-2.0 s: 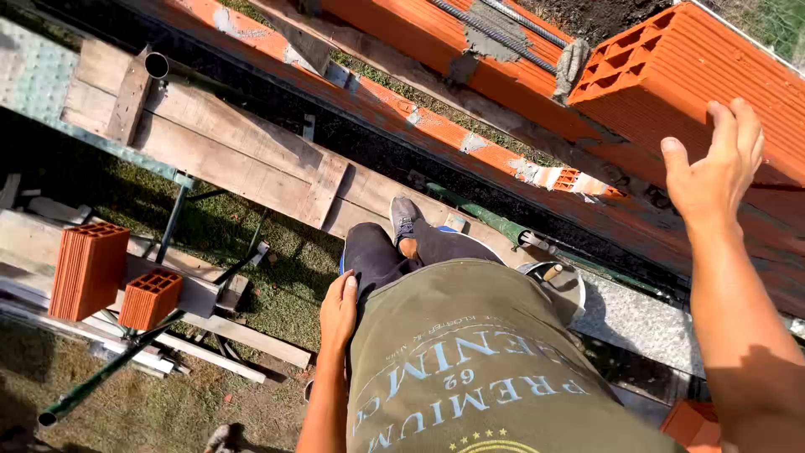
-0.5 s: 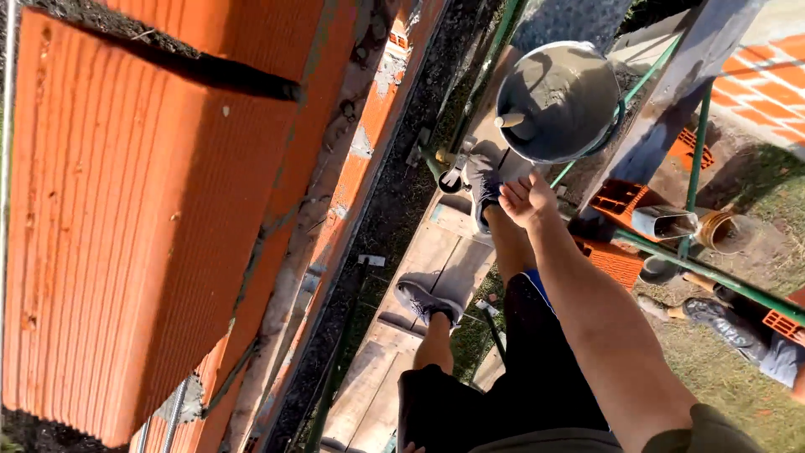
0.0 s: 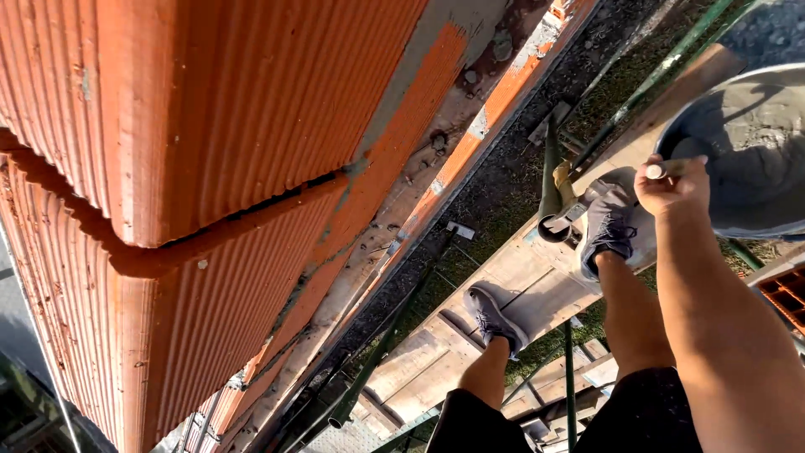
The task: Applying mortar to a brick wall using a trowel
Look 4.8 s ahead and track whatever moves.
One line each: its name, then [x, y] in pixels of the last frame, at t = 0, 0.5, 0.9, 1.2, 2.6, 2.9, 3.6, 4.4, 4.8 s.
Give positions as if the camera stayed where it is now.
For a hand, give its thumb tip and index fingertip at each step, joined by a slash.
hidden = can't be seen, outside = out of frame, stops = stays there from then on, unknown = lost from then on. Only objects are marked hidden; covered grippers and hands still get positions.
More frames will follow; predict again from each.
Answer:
steel trowel with wooden handle: [689, 156] [714, 271] [800, 434] outside hidden outside [363, 348] outside [626, 420]
right hand: [705, 154]/[670, 158] [757, 294]/[726, 279] [762, 420]/[753, 425] outside outside outside [391, 399]/[436, 392] [666, 47]/[757, 12] outside

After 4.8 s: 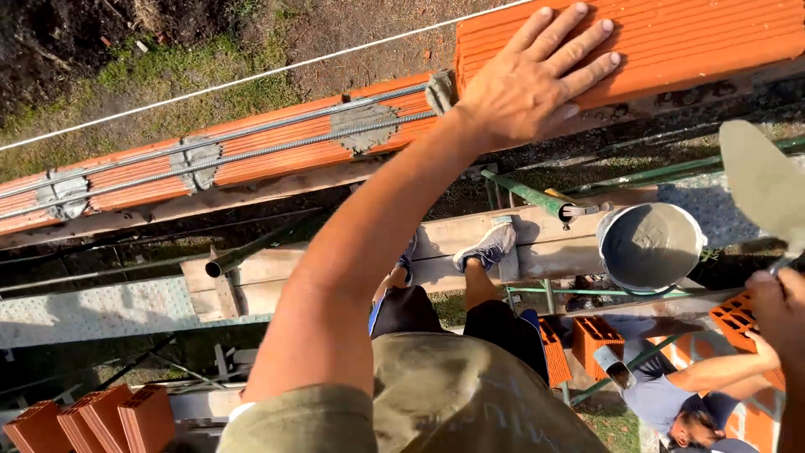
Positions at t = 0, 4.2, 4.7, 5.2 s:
steel trowel with wooden handle: [782, 226] [641, 258] [630, 275] [665, 300]
right hand: [725, 288]/[727, 315] [635, 263]/[636, 276] [638, 288]/[633, 295] [668, 332]/[655, 341]

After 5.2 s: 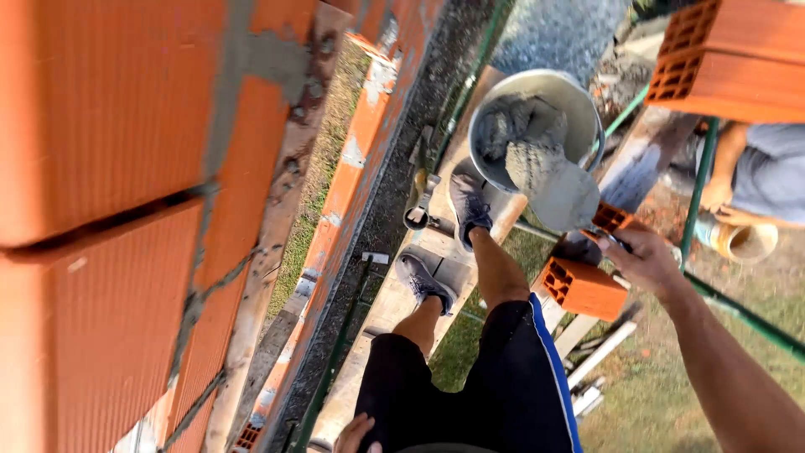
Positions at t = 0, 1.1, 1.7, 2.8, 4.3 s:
steel trowel with wooden handle: [572, 210] hidden outside outside [543, 142]
left hand: [378, 442]/[372, 419] outside/[361, 452] outside/[355, 448] outside/[353, 443] unknown

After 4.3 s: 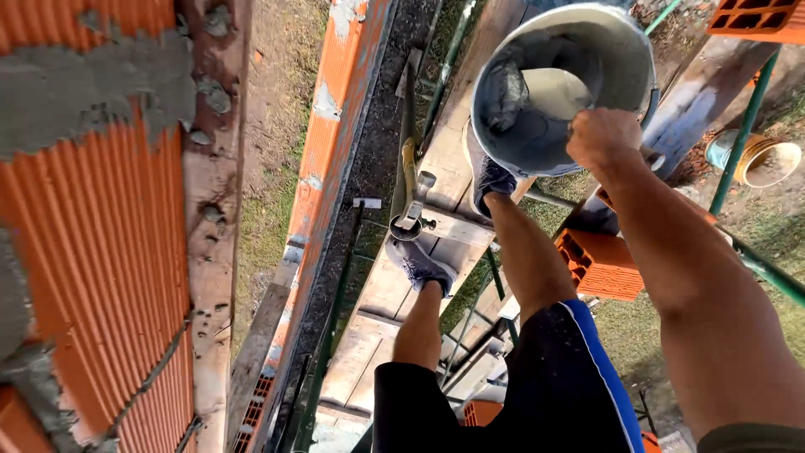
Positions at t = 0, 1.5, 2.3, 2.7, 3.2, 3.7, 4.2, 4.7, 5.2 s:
steel trowel with wooden handle: [569, 108] [645, 245] hidden hidden hidden hidden hidden hidden hidden
right hand: [571, 127]/[584, 140] [671, 290]/[656, 311] unknown

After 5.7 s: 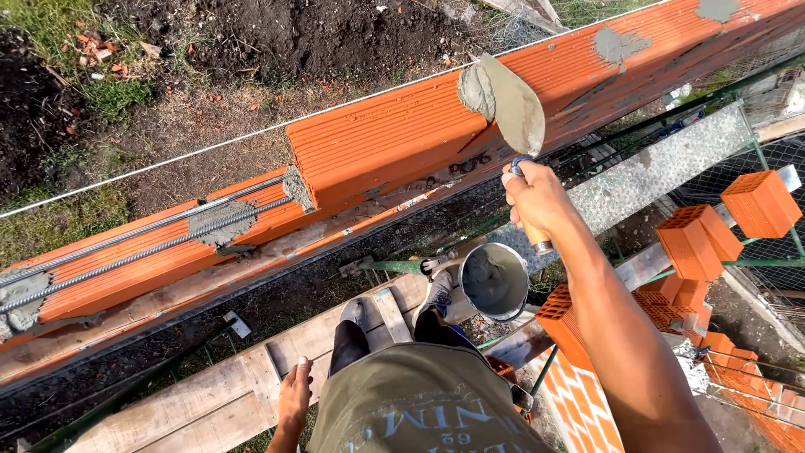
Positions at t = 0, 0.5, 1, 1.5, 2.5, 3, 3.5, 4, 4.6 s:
steel trowel with wooden handle: [522, 135] [514, 137] [501, 141] [567, 131] [509, 183] [543, 169] [495, 179] [501, 184] [609, 175]
left hand: [302, 357]/[311, 362] [303, 361]/[312, 366] [302, 357]/[312, 362] [321, 336]/[314, 333] [408, 170]/[413, 126] [409, 170]/[416, 125] stops
right hand: [506, 177]/[502, 180] [499, 179]/[498, 185] [484, 188]/[494, 182] [537, 179]/[529, 169] [455, 186]/[445, 210] [496, 185]/[481, 210] [453, 195]/[446, 217] [453, 195]/[441, 215] [582, 213]/[567, 215]

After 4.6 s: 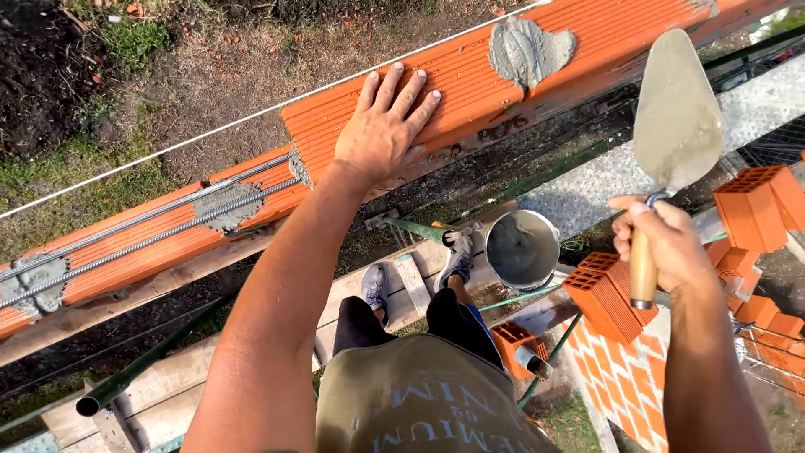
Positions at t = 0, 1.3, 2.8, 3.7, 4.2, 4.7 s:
steel trowel with wooden handle: [672, 161] [648, 85] [599, 83] [623, 102] [472, 179] [423, 167]
right hand: [631, 207]/[611, 206] [672, 125]/[672, 151] [664, 73]/[655, 99] [677, 116]/[684, 121] [474, 203]/[465, 217] [434, 171]/[415, 182]

